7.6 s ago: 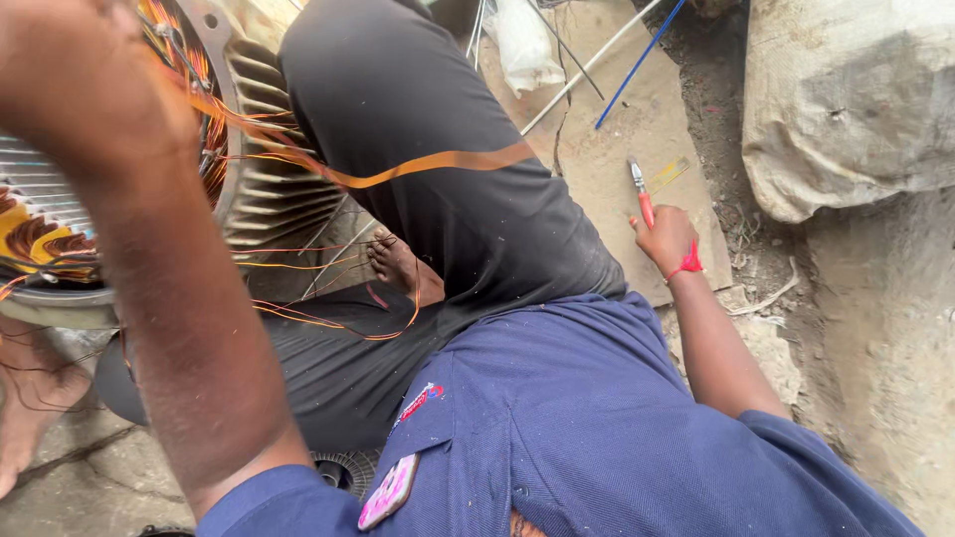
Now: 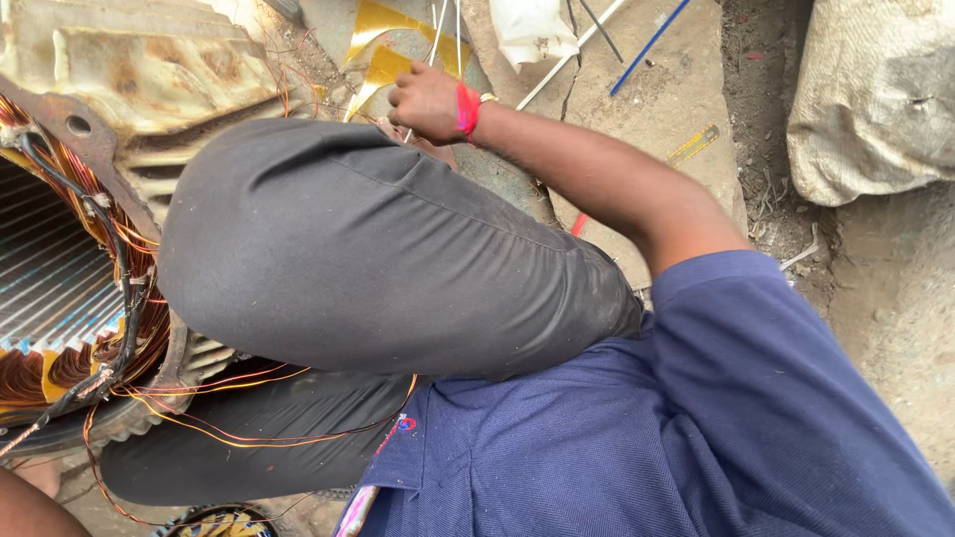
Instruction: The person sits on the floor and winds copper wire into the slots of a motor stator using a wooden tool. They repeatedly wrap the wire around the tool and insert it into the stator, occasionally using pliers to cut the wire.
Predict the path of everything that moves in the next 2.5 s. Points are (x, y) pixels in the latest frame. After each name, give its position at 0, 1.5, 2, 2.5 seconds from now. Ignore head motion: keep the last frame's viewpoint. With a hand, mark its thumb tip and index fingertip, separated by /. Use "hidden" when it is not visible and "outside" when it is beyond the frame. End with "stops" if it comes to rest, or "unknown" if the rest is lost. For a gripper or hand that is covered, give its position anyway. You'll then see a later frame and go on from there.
thin white insulation sleeve: (437, 37) (673, 192) (657, 41) outside
right hand: (408, 124)/(404, 122) outside/(867, 175) (494, 94)/(487, 68) outside

